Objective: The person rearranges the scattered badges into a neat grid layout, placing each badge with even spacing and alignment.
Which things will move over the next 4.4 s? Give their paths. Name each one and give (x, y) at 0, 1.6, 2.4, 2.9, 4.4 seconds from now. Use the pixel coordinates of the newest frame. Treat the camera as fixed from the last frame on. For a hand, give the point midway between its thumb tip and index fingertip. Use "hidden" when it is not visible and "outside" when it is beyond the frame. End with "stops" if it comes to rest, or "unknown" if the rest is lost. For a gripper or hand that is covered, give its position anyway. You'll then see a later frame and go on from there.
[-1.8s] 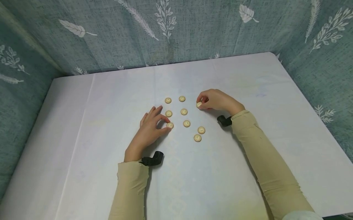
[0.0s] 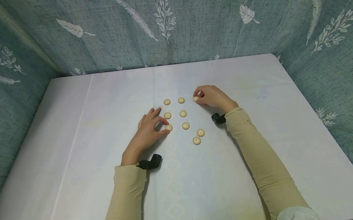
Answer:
right hand: (191, 100) (190, 99) (190, 98) (189, 99) (202, 102)

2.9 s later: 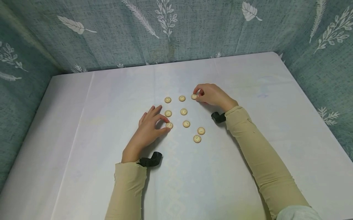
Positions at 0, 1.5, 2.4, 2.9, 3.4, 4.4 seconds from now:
right hand: (190, 98) (203, 100) (198, 121) (197, 130) (197, 131) (198, 127)

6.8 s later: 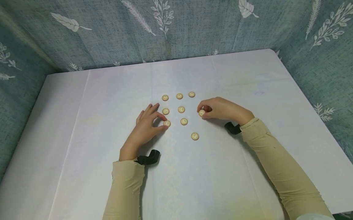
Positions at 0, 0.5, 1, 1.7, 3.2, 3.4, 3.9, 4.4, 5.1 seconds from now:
round gold badge: (202, 113) (202, 110) (202, 109) (201, 109) (200, 108) (199, 108) (198, 107) (196, 108) (195, 108)
right hand: (196, 115) (196, 113) (196, 111) (196, 111) (196, 108) (196, 108) (194, 108) (193, 109) (191, 109)

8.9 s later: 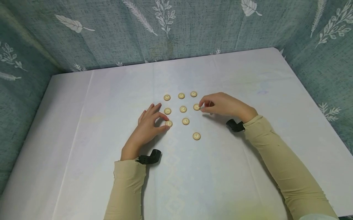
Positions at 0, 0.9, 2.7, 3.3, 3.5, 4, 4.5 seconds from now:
round gold badge: (196, 136) (196, 136) (195, 134) (196, 132) (196, 132) (197, 129) (201, 124)
right hand: (196, 110) (195, 128) (191, 135) (192, 133) (192, 133) (193, 131) (197, 126)

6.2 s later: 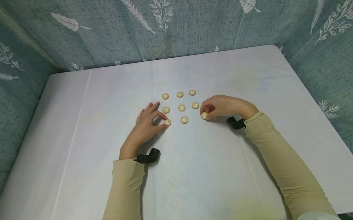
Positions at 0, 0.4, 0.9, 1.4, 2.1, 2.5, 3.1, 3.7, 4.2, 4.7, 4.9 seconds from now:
round gold badge: (205, 116) (204, 116) (203, 116) (201, 116) (199, 117) stops

